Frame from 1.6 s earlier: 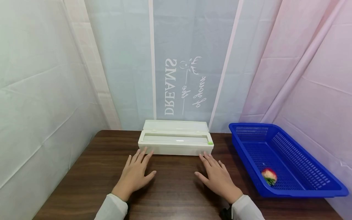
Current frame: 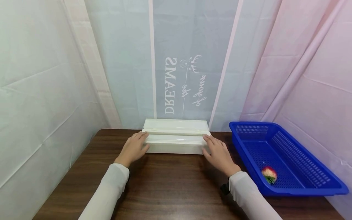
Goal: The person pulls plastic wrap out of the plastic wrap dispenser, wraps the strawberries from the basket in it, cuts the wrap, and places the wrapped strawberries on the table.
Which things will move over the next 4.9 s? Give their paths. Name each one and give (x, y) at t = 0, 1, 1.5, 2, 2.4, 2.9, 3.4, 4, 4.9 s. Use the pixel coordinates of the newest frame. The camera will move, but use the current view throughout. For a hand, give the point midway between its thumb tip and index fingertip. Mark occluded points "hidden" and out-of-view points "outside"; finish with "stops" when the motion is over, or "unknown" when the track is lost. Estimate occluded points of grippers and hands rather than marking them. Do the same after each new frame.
left hand: (150, 140) (153, 141) (154, 141) (154, 140) (153, 140) (153, 139) (154, 137) (153, 134) (153, 130)
right hand: (206, 144) (203, 142) (203, 143) (203, 142) (203, 143) (203, 141) (203, 138) (203, 136) (205, 131)

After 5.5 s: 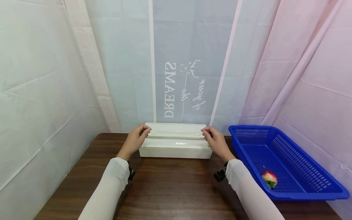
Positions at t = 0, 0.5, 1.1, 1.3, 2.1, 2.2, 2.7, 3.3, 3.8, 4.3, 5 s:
clear plastic wrap: (176, 136) (176, 135) (176, 134) (177, 133) (177, 131) (177, 131) (177, 130) (177, 128) (177, 128) stops
left hand: (152, 131) (152, 128) (151, 124) (150, 123) (150, 119) (150, 119) (150, 116) (149, 115) (148, 113) (148, 111) (148, 109)
right hand: (206, 132) (207, 130) (208, 126) (209, 125) (211, 122) (212, 121) (213, 119) (214, 117) (216, 115) (217, 114) (219, 111)

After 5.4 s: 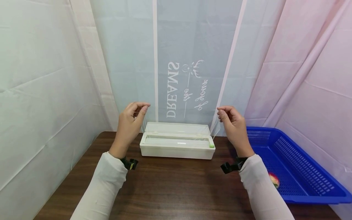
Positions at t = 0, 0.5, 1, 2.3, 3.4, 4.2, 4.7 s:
clear plastic wrap: (180, 125) (181, 123) (181, 122) stops
left hand: (150, 106) (149, 103) (149, 100) (148, 93) (147, 88) (145, 88) (143, 94)
right hand: (223, 110) (224, 107) (225, 104) (228, 98) (229, 92) (230, 92) (233, 98)

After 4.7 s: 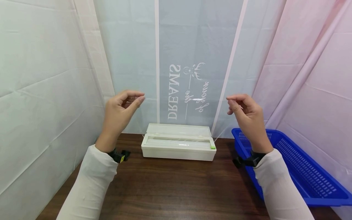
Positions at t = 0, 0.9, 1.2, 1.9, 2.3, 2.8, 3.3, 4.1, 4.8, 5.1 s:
clear plastic wrap: (182, 121) (182, 130) (182, 135) (181, 147) (181, 157) (181, 164) (181, 170) (182, 177) (182, 186) (182, 187)
left hand: (145, 96) (145, 111) (145, 114) (148, 130) (149, 145) (150, 154) (152, 169) (153, 187) (155, 180) (157, 169)
right hand: (233, 100) (232, 119) (230, 124) (226, 145) (223, 156) (221, 161) (220, 173) (219, 190) (214, 185) (214, 166)

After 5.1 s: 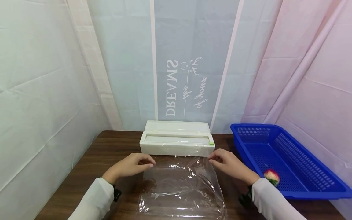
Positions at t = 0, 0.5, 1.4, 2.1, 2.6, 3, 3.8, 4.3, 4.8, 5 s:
left hand: (156, 167) (148, 160) (149, 159) (149, 158) (154, 162) (158, 166) (160, 163) (161, 160) stops
right hand: (212, 162) (210, 156) (210, 160) (210, 162) (209, 160) (204, 165) (206, 162) (209, 159) (211, 155) (215, 154)

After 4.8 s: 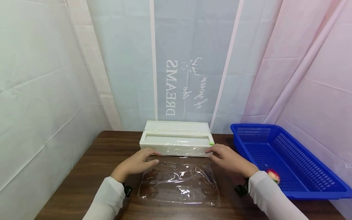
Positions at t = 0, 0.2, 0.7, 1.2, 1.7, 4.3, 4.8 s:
red and white strawberry: (273, 176) (273, 176) (273, 176) (273, 176) (273, 176) hidden (270, 170)
left hand: (161, 159) (160, 158) (156, 157) (151, 155) (143, 153) (130, 155) (131, 153)
right hand: (212, 156) (215, 154) (232, 143) (241, 140) (252, 143) unknown

